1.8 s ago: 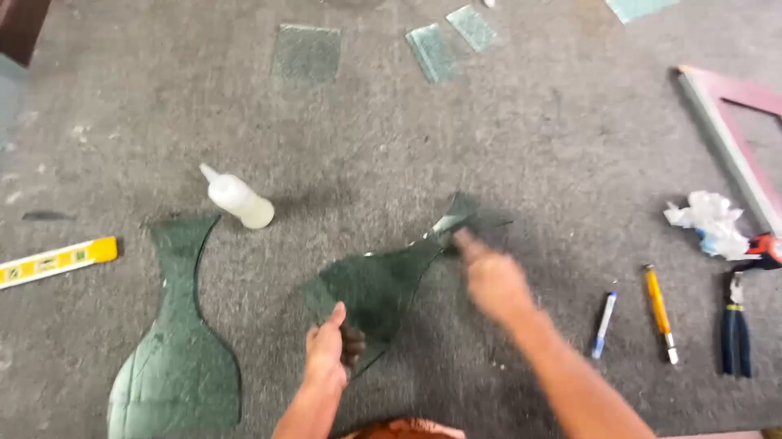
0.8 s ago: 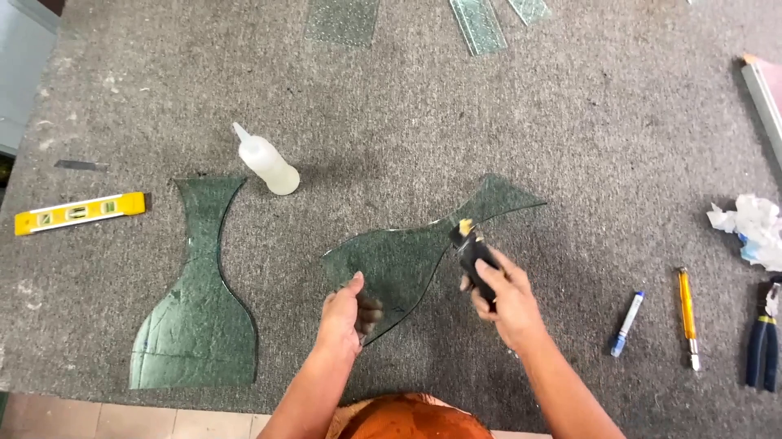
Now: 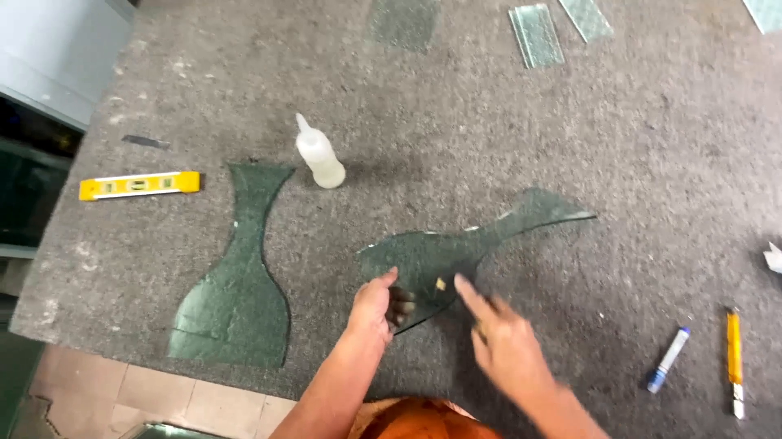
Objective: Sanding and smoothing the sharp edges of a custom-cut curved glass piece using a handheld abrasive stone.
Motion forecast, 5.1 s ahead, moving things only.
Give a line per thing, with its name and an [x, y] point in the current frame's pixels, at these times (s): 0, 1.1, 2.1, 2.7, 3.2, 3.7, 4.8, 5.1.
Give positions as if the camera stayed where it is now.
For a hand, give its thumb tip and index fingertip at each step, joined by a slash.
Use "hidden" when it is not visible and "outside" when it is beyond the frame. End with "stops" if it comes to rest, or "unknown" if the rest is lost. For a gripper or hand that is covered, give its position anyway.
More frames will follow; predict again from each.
vase-shaped green glass piece: [450, 254] [447, 259] [456, 239] [464, 226] [474, 290] [514, 286] [485, 291] [485, 295]
black handheld edge-sanding tool: [452, 290] [419, 334] [541, 301] [521, 312] [512, 304] [459, 268] [533, 264] [543, 268]
left hand: [394, 270]/[410, 287] [398, 270]/[394, 281] [355, 250]/[378, 235] [394, 243]/[388, 234] [422, 282]/[428, 271] [456, 300]/[447, 274] [447, 292]/[434, 286] [446, 292]/[430, 287]
right hand: [482, 329]/[458, 276] [454, 365]/[427, 311] [551, 310]/[547, 284] [507, 338]/[515, 305] [496, 334]/[507, 288] [450, 305]/[452, 253] [525, 288]/[523, 250] [533, 294]/[536, 259]

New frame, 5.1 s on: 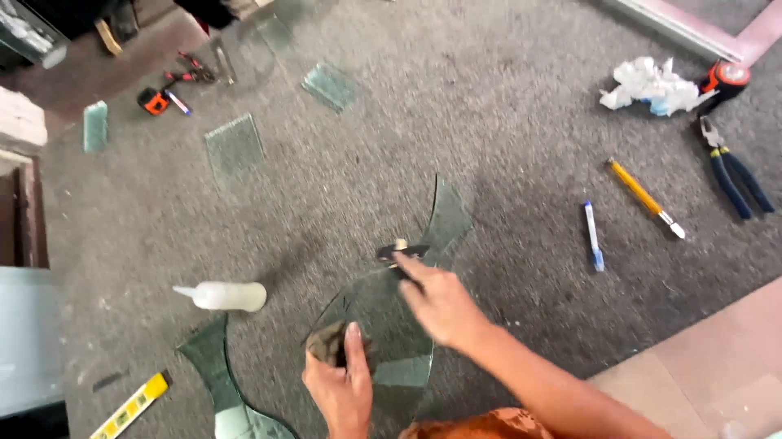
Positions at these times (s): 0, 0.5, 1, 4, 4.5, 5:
black handheld edge-sanding tool: [402, 257] [431, 220] [440, 186] [446, 193] [440, 185] [467, 214]
left hand: [352, 329]/[345, 332] [345, 325]/[335, 323] [341, 321]/[334, 320] unknown
right hand: [405, 283]/[397, 253] [439, 242]/[423, 215] [448, 209]/[433, 187] [439, 206]/[444, 190] [437, 200]/[442, 186] [458, 215]/[461, 202]

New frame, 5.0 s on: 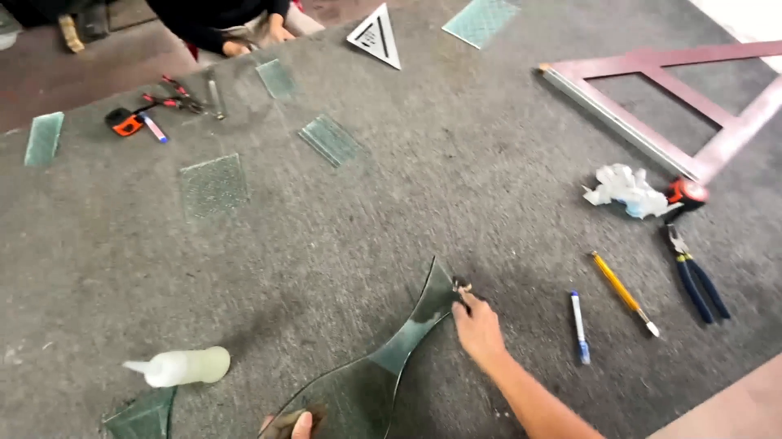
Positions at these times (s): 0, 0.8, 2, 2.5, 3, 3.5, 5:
vase-shaped green glass piece: [369, 380] [360, 367] [369, 364] [369, 361] [369, 360] [369, 359] [370, 368]
black handheld edge-sanding tool: [463, 294] [466, 279] [418, 331] [418, 331] [439, 318] [392, 417] [411, 372]
left hand: [303, 405]/[306, 419] [295, 393]/[299, 403] [325, 402]/[325, 415] [325, 405]/[330, 417] [325, 401]/[325, 412] [325, 396]/[315, 409] [325, 400]/[329, 412]
right hand: [455, 296]/[455, 279] [464, 302]/[465, 279] [416, 359]/[402, 335] [426, 353]/[419, 333] [444, 344]/[432, 321] outside/[379, 424] [417, 389]/[403, 364]

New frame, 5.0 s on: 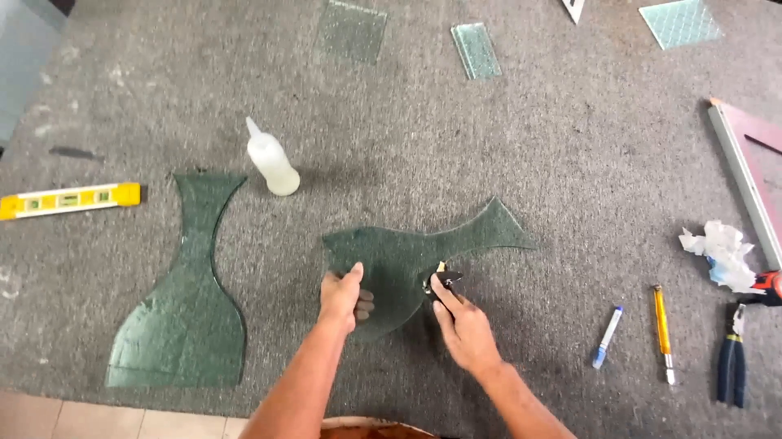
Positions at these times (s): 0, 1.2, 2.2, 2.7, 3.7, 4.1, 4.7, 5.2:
black handheld edge-sanding tool: [442, 283] [457, 255] [440, 275] [416, 299] [469, 257] [523, 249] [491, 269] [438, 261]
right hand: [441, 298]/[438, 274] [450, 272]/[453, 255] [437, 302]/[433, 273] [405, 335]/[397, 305] [468, 264]/[480, 255] [499, 266]/[508, 238] [480, 297]/[485, 268] [443, 284]/[435, 260]

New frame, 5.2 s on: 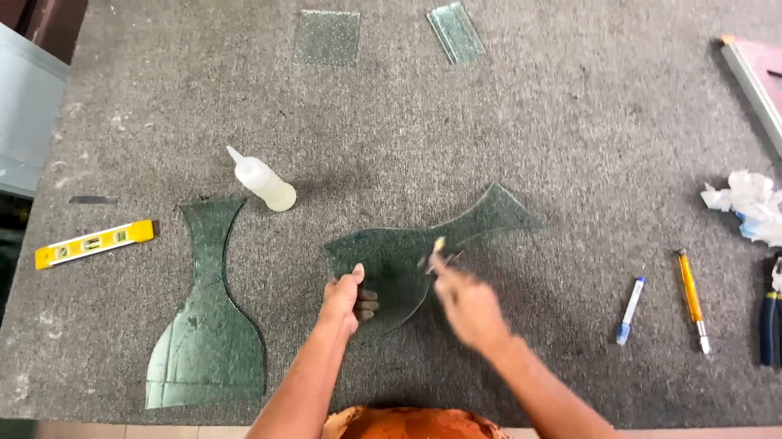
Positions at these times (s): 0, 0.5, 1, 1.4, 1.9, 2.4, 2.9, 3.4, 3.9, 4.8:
vase-shaped green glass piece: [412, 257] [414, 257] [413, 258] [416, 266] [443, 285] [448, 284] [445, 275] [474, 271] [507, 203] [446, 202]
black handheld edge-sanding tool: [440, 259] [441, 257] [452, 258] [536, 305] [551, 321] [557, 323] [558, 322] [558, 323] [515, 183] [530, 162]
left hand: [361, 268]/[351, 281] [360, 265]/[349, 278] [358, 266]/[356, 278] [366, 283]/[352, 293] [437, 277]/[419, 279] [491, 247]/[466, 222] [504, 254]/[457, 215] [514, 228]/[501, 226] [457, 212]/[463, 191] [454, 231]/[439, 226]
right hand: [447, 281]/[437, 258] [443, 288]/[432, 262] [451, 288]/[448, 270] [528, 323]/[534, 297] [531, 338]/[544, 316] [538, 338]/[554, 317] [538, 338]/[555, 317] [540, 340]/[558, 318] [512, 222]/[515, 172] [500, 210]/[496, 166]

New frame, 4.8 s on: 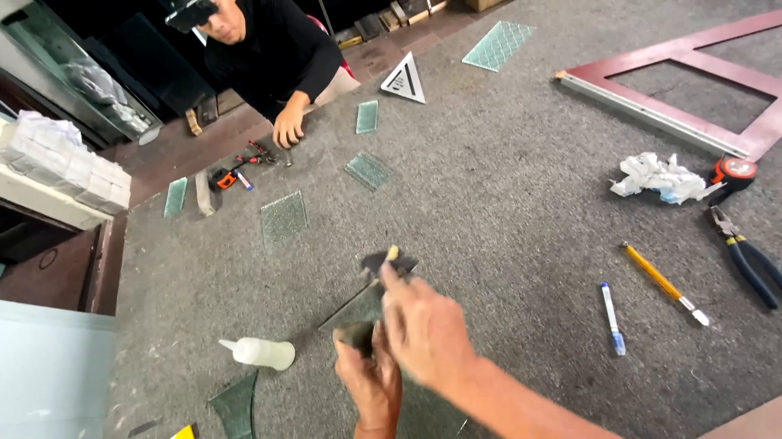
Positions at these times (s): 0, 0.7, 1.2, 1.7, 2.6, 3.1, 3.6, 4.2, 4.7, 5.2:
vase-shaped green glass piece: [367, 315] [381, 303] [377, 293] [402, 367] [455, 368] [453, 365] [455, 361] stops
black handheld edge-sanding tool: [390, 267] [345, 307] [328, 313] [401, 267] [495, 434] [499, 435] [500, 434] [520, 397] [520, 399] [482, 418]
left hand: [381, 334]/[372, 334] [378, 340]/[364, 331] [366, 339]/[361, 338] [385, 339]/[378, 339] [497, 401]/[495, 367] [500, 403]/[489, 360] [502, 402]/[496, 363] [482, 395]/[491, 366] [485, 400]/[489, 367] [483, 387]/[485, 355]
right hand: [383, 310]/[371, 279] [352, 348]/[341, 308] [343, 333]/[343, 304] [418, 298]/[407, 275] outside outside outside [529, 426]/[520, 403] [526, 429]/[519, 409] outside

